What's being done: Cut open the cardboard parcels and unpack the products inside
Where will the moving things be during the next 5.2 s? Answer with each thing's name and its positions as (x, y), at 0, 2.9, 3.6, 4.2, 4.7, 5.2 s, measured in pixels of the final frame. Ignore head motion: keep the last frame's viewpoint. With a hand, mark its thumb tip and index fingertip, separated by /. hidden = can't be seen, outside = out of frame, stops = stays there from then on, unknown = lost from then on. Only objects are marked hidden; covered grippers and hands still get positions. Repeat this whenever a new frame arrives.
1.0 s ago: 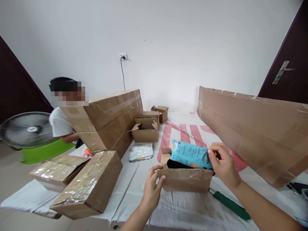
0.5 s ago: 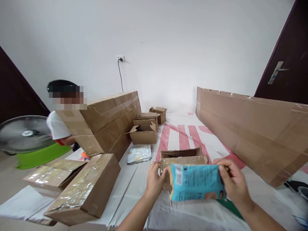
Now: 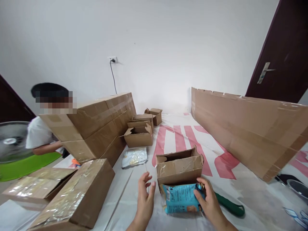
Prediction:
blue snack packet: (182, 198) (150, 182) (139, 161) (139, 153) (139, 149) (137, 149)
open small cardboard box: (180, 168) (143, 158) (131, 146) (132, 139) (134, 135) (134, 135)
left hand: (153, 181)/(150, 174) (124, 165)/(116, 163) (138, 169)/(132, 155) (140, 159)/(134, 148) (141, 156)/(135, 145) (78, 210)/(55, 203)
right hand: (197, 188)/(198, 180) (157, 173)/(157, 167) (151, 183)/(147, 174) (151, 183)/(148, 176) (152, 181)/(148, 175) (152, 180)/(148, 176)

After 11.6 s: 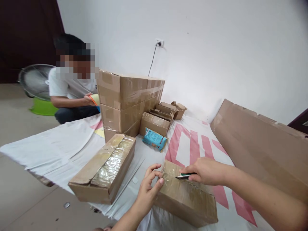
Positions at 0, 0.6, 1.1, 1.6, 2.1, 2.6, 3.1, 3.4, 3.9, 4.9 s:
taped cardboard parcel: (185, 196) (186, 197) (188, 198) (187, 200) (188, 206) (188, 206) (188, 208) (189, 212) (190, 209) (193, 204)
green utility knife: (189, 176) (212, 191) (241, 198) hidden hidden hidden outside outside outside outside
left hand: (163, 178)/(163, 181) (166, 178)/(166, 182) (163, 188)/(165, 194) (166, 190)/(164, 199) (172, 209)/(174, 189) (171, 206)/(175, 185) (172, 201)/(175, 188) (174, 200)/(176, 190) (172, 196)/(175, 185) (177, 187)/(175, 197)
right hand: (191, 180)/(180, 176) (220, 193)/(205, 186) (244, 202)/(233, 196) unknown

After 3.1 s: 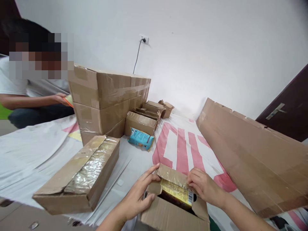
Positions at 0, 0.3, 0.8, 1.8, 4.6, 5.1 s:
taped cardboard parcel: (175, 201) (177, 204) (179, 201) (181, 198) (184, 199) (188, 205)
green utility knife: (214, 225) (214, 225) (214, 225) outside (213, 219) (213, 219)
left hand: (157, 195)/(160, 183) (159, 195)/(162, 185) (157, 191)/(161, 180) (163, 182)/(161, 192) (157, 179)/(162, 187) (163, 218)/(158, 167)
right hand: (191, 181)/(189, 188) (195, 186)/(194, 194) (220, 194)/(221, 199) outside unknown

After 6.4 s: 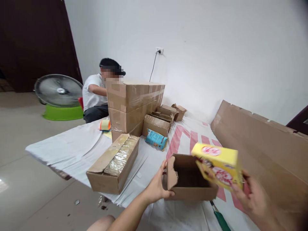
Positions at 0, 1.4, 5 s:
taped cardboard parcel: (190, 178) (162, 138) (162, 138)
yellow snack box: (218, 166) (209, 142) (157, 152)
left hand: (174, 196)/(166, 159) (211, 145)/(198, 126) (152, 155)/(154, 145)
right hand: (230, 184)/(231, 171) (221, 148)/(216, 144) unknown

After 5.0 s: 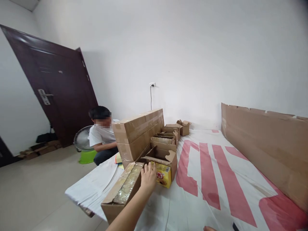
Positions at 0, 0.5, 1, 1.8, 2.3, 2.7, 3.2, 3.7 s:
long taped cardboard parcel: (123, 191) (128, 196) (177, 215) (197, 205) (195, 213) (194, 216) (197, 214) (198, 207)
green utility knife: outside outside outside (245, 219) (186, 198) (199, 203) (216, 210) (235, 217)
left hand: (156, 179)/(158, 168) (123, 194)/(118, 177) outside/(150, 199) (187, 226)/(189, 216) (187, 227)/(189, 216) (186, 226)/(189, 216) stops

